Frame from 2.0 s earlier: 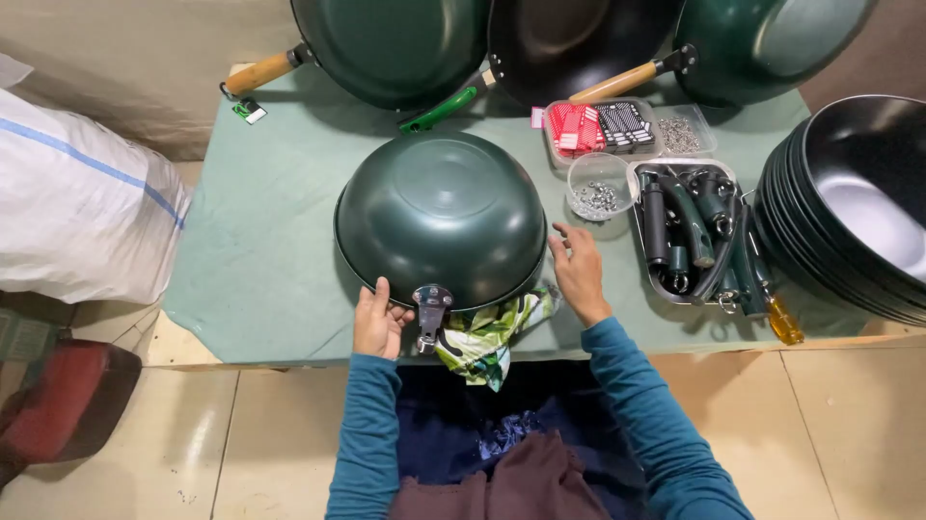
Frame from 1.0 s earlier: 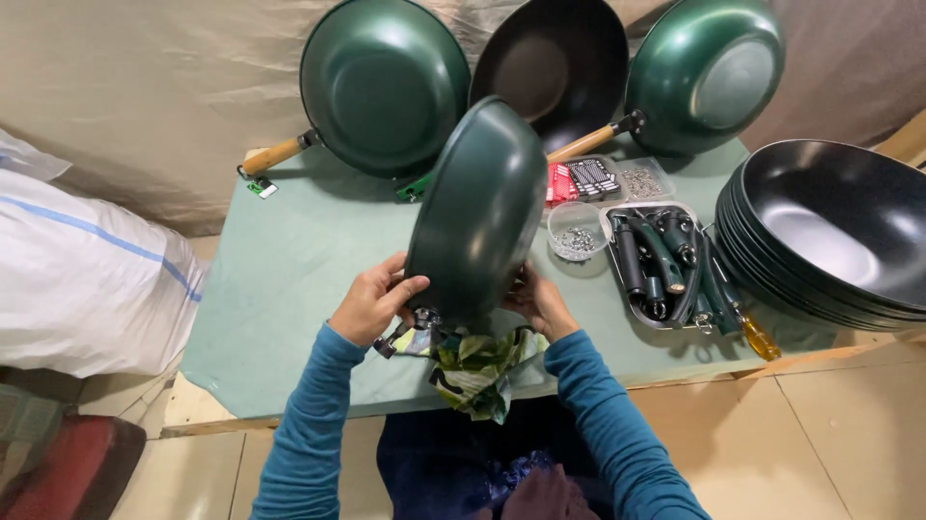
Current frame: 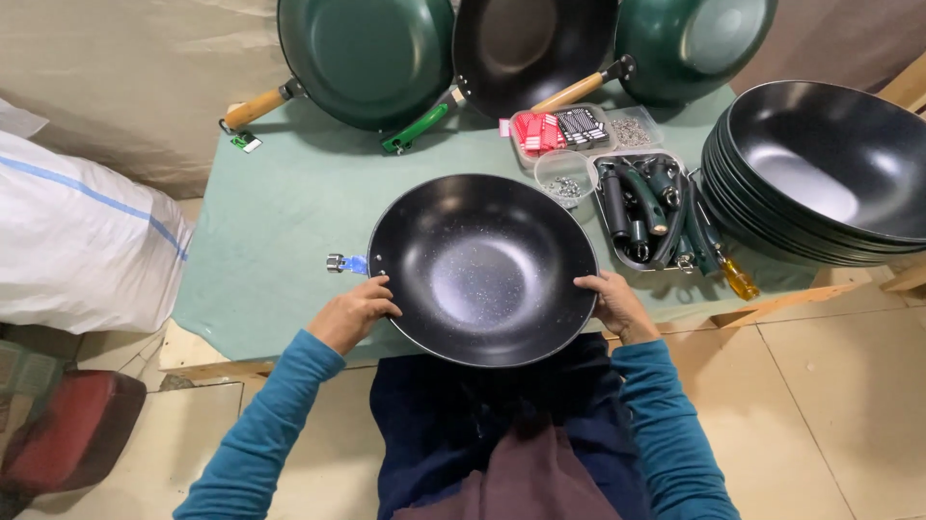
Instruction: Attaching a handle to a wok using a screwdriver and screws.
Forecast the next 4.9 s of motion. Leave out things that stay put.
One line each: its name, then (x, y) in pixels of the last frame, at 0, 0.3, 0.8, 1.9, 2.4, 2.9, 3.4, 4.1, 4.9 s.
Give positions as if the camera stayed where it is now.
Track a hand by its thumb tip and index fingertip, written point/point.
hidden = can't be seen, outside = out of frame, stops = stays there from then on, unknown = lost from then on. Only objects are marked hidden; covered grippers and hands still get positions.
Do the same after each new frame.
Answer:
green wok with black interior and metal handle bracket: (483, 270) (480, 265) (463, 232) (463, 223) (476, 239) stops
green and white patterned cloth: (469, 323) (469, 323) (469, 323) (570, 272) (591, 252) stops
yellow-handled screwdriver: (731, 270) (731, 270) (731, 270) (731, 270) (731, 270) (733, 274) (750, 305) (562, 271) (462, 258)
left hand: (387, 309)/(395, 314) (361, 301)/(350, 293) (430, 283)/(394, 281) (426, 292)/(423, 293) (434, 315)/(424, 306) (613, 314)/(627, 303) (679, 276)/(691, 264) (508, 239)/(502, 224) (368, 283)/(347, 279)
right hand: (573, 279)/(574, 279) (574, 282)/(574, 276) (559, 220)/(554, 227) (582, 262)/(584, 243) (593, 256)/(601, 237) (739, 282)/(749, 274) (754, 325)/(765, 315) (583, 293)/(587, 264) (489, 261)/(479, 249)

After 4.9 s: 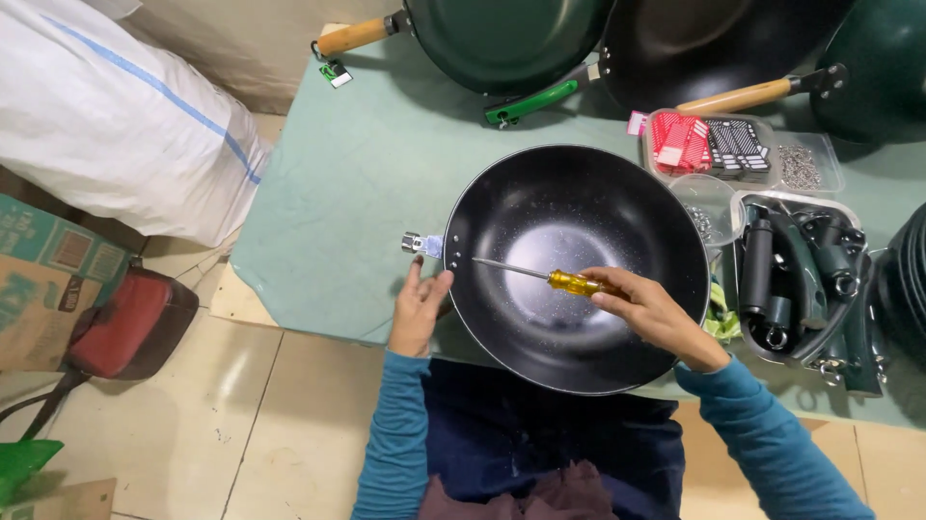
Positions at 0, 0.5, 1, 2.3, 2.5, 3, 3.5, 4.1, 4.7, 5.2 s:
green wok with black interior and metal handle bracket: (576, 269) (548, 280) (535, 279) (545, 280) (559, 279) (586, 278) (586, 277) (576, 275) stops
yellow-handled screwdriver: (561, 280) (538, 269) (504, 260) (505, 258) (520, 256) (551, 249) (550, 244) stops
left hand: (445, 276)/(421, 259) (435, 303)/(411, 257) (406, 257)/(401, 242) (409, 243)/(420, 263) (426, 239)/(436, 257) (452, 235)/(460, 254) (451, 236)/(455, 257) (449, 250)/(447, 238) (445, 251)/(444, 235) (448, 253)/(442, 231)
right hand: (596, 296)/(584, 274) (566, 282)/(556, 264) (535, 272)/(526, 254) (535, 270)/(529, 253) (551, 270)/(544, 251) (588, 276)/(588, 240) (594, 248)/(591, 238) (599, 253)/(601, 233) (600, 257)/(603, 222) (601, 257)/(603, 235)

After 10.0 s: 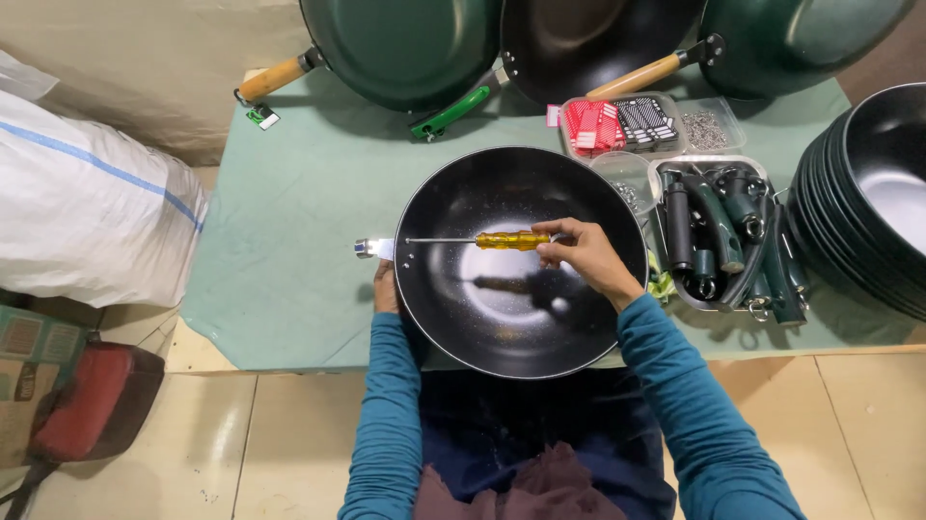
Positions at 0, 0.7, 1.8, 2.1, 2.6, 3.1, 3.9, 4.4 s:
right hand: (539, 250)/(537, 230) (538, 241)/(537, 224) (546, 230)/(546, 219) (542, 232)/(543, 220) (539, 231)/(539, 220) (537, 239)/(539, 231) stops

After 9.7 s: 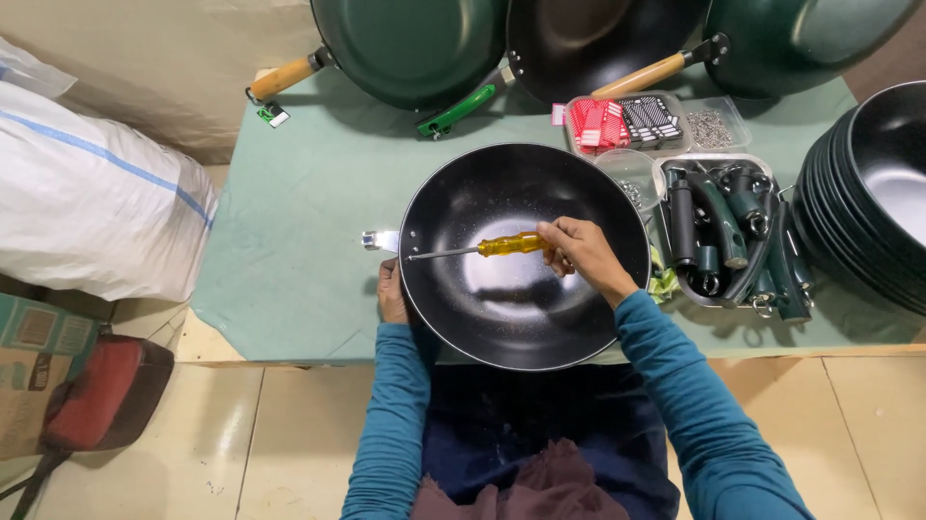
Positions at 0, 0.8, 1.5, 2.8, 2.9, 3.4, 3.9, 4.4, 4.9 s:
yellow-handled screwdriver: (488, 248) (488, 244) (493, 230) (486, 236) stops
left hand: (398, 259)/(402, 267) (398, 258)/(402, 264) (401, 261)/(400, 240) (408, 259)/(405, 248) stops
right hand: (541, 225)/(538, 244) (541, 242)/(535, 230) (543, 229)/(540, 213) (535, 238)/(542, 217) (535, 236)/(543, 225) (537, 242)/(536, 213) stops

